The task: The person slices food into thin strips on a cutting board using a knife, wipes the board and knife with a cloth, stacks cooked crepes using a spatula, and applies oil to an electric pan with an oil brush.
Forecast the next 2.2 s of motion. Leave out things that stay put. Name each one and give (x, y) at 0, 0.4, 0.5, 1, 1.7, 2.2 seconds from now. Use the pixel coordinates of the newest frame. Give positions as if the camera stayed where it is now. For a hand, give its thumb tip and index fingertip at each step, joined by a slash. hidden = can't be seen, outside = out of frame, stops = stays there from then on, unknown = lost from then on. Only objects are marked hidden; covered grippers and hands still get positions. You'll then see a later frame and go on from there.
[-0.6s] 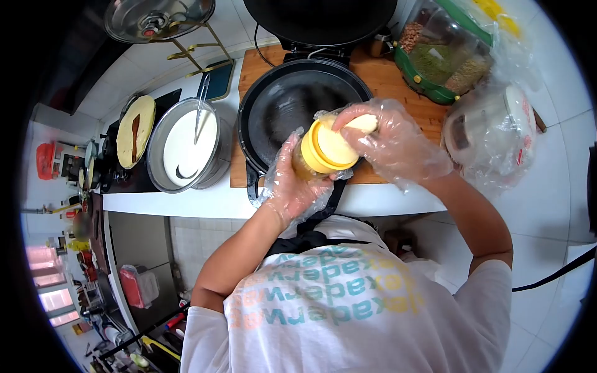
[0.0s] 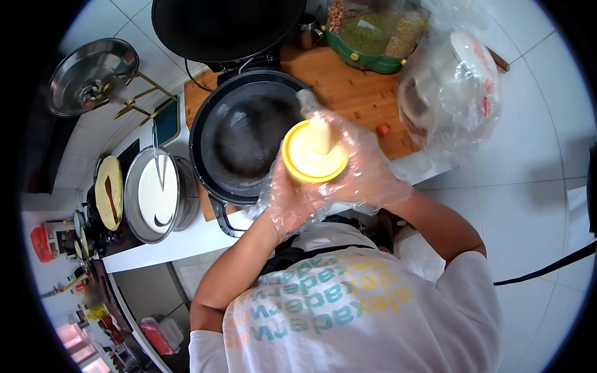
oil jar with yellow brush lid: (314, 153) (364, 93) stops
left hand: (281, 142)/(322, 145) (259, 191)/(278, 189) (237, 204)/(252, 201) (150, 249)/(160, 245) (159, 235)/(156, 234) (159, 234)/(157, 234)
right hand: (308, 182)/(314, 111) (356, 98)/(370, 76) (354, 97)/(367, 76) (393, 119)/(400, 108) (278, 218)/(279, 217) (284, 214)/(289, 209)

